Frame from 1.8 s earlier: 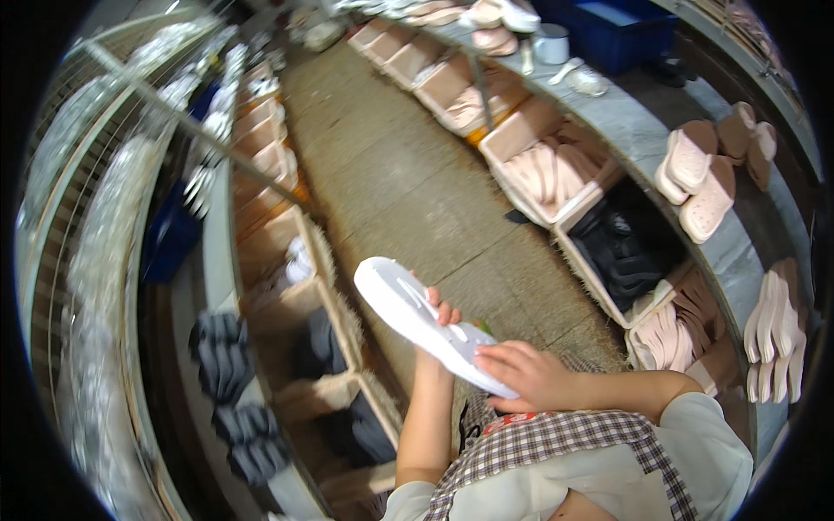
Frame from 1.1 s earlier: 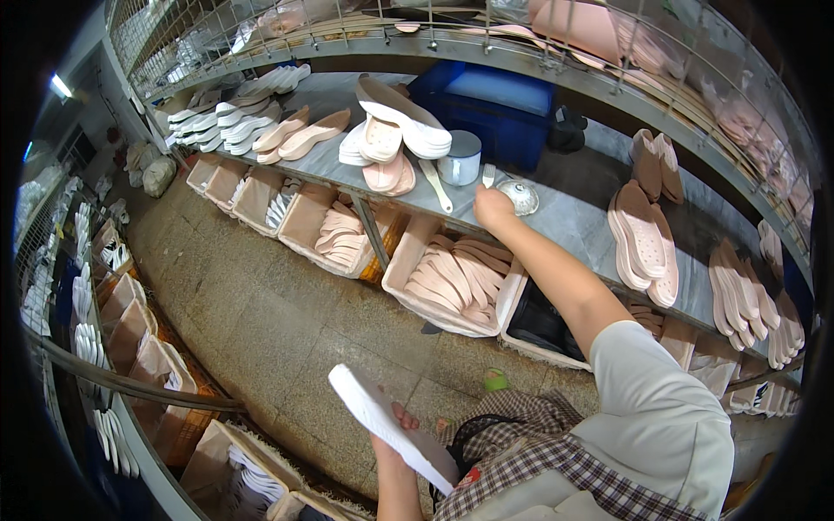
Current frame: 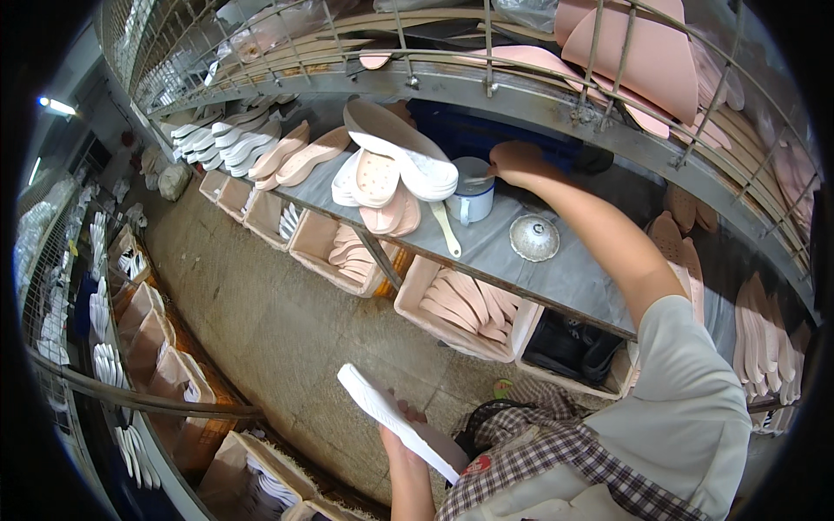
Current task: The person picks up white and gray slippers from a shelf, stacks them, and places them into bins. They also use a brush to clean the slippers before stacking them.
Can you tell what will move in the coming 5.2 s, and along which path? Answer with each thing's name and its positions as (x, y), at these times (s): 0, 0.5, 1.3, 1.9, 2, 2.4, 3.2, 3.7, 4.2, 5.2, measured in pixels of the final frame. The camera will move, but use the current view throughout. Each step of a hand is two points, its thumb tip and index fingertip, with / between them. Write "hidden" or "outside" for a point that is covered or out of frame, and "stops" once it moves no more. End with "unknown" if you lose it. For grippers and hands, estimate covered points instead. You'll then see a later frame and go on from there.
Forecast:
white slipper sole: (401, 423) (402, 424) (407, 437) (392, 457) (392, 457) (401, 458) (396, 443) (369, 434) (331, 483) outside
small white brush: (482, 176) (464, 293) (406, 413) (414, 373) (413, 436) (397, 451) (400, 414) (491, 261) (489, 231) hidden
left hand: (385, 401)/(389, 392) (385, 401)/(394, 397) (388, 425)/(391, 416) (372, 430)/(380, 408) (369, 429)/(379, 407) (378, 429)/(395, 414) (378, 419)/(389, 418) (358, 415)/(357, 404) (299, 454)/(295, 436) outside
right hand: (491, 174)/(499, 168) (500, 296)/(490, 285) (444, 430)/(428, 420) (443, 387)/(430, 375) (449, 440)/(432, 430) (431, 449)/(413, 443) (437, 438)/(421, 429) (507, 287)/(501, 281) (508, 207)/(508, 210) outside

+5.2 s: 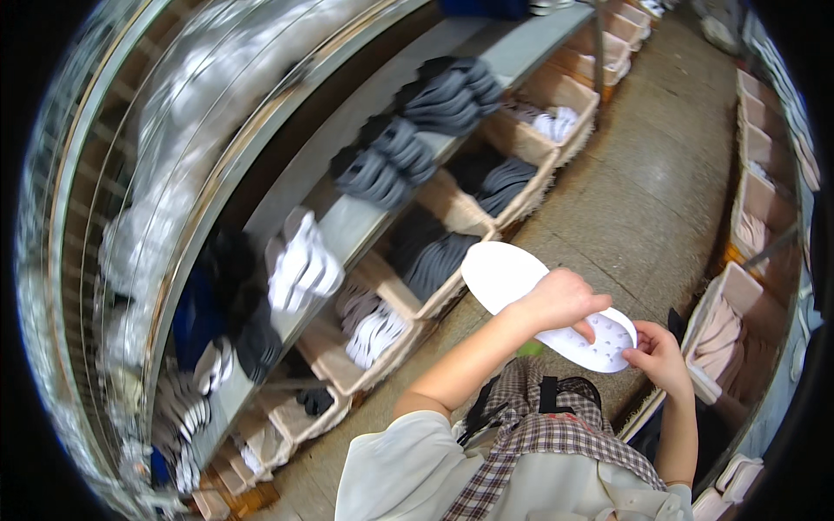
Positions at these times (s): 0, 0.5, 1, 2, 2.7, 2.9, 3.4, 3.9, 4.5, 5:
white slipper sole: (537, 302) (296, 283) (270, 272) stops
stack of dark gray slipper soles: hidden (235, 263) (235, 263) (242, 255) (219, 287) (229, 354) (269, 446) (284, 456) (282, 453) (263, 447)
left hand: (584, 336)/(594, 303) (301, 376)/(278, 360) (268, 410)/(254, 393) (234, 259)/(244, 263) (214, 309)/(222, 305) (220, 381)/(231, 380) (249, 449)/(269, 437) (275, 436)/(290, 443) (275, 439)/(289, 442) (258, 445)/(271, 438)
right hand: (623, 353)/(624, 330) (342, 317)/(358, 297) (270, 273)/(292, 258) (383, 466)/(384, 466) (342, 446)/(350, 442) (290, 429)/(303, 415) (272, 478)/(293, 451) (292, 465)/(283, 457) (287, 462)/(285, 454) (259, 481)/(283, 457)

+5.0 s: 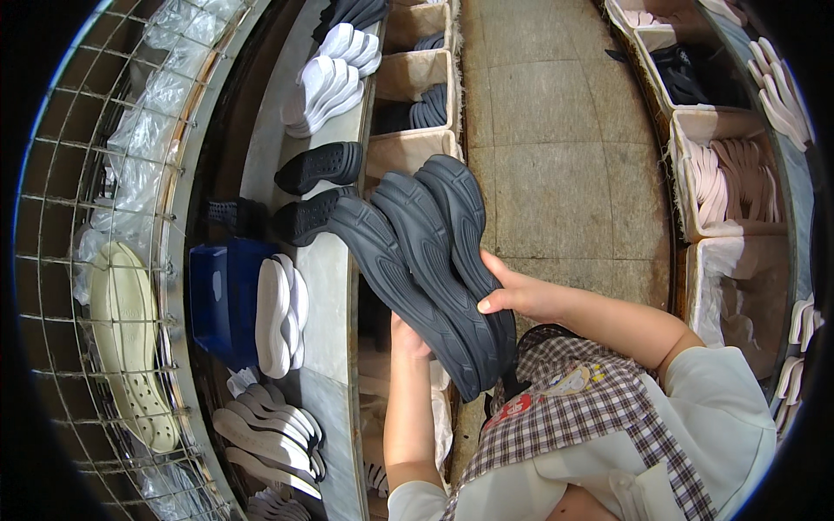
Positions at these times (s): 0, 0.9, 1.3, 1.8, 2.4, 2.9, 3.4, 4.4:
stack of dark gray slipper soles: (430, 271) (433, 264) (463, 295) (455, 281) (451, 294) (476, 261) (450, 294) (481, 267)
left hand: (419, 292)/(428, 269) (418, 285)/(421, 263) (421, 297)/(429, 275) (439, 305)/(417, 269) (426, 311)/(419, 277) (381, 341)/(413, 297) (399, 316)/(407, 273) (413, 306)/(417, 268)
right hand: (479, 307)/(469, 250) (488, 325)/(476, 255) (505, 269)/(474, 240) (526, 309)/(498, 267) (518, 331)/(492, 281) (538, 233)/(494, 234) (527, 264)/(474, 264) (559, 246)/(510, 246)

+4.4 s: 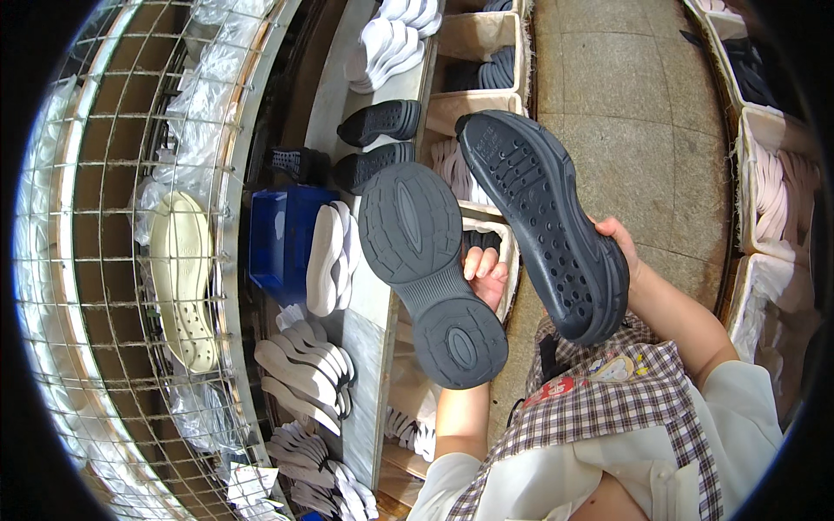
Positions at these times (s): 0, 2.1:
stack of dark gray slipper soles: (528, 234) (388, 127)
left hand: (447, 262)/(456, 226) (304, 174)/(312, 168)
right hand: (597, 225)/(551, 217) (553, 187)/(551, 192)

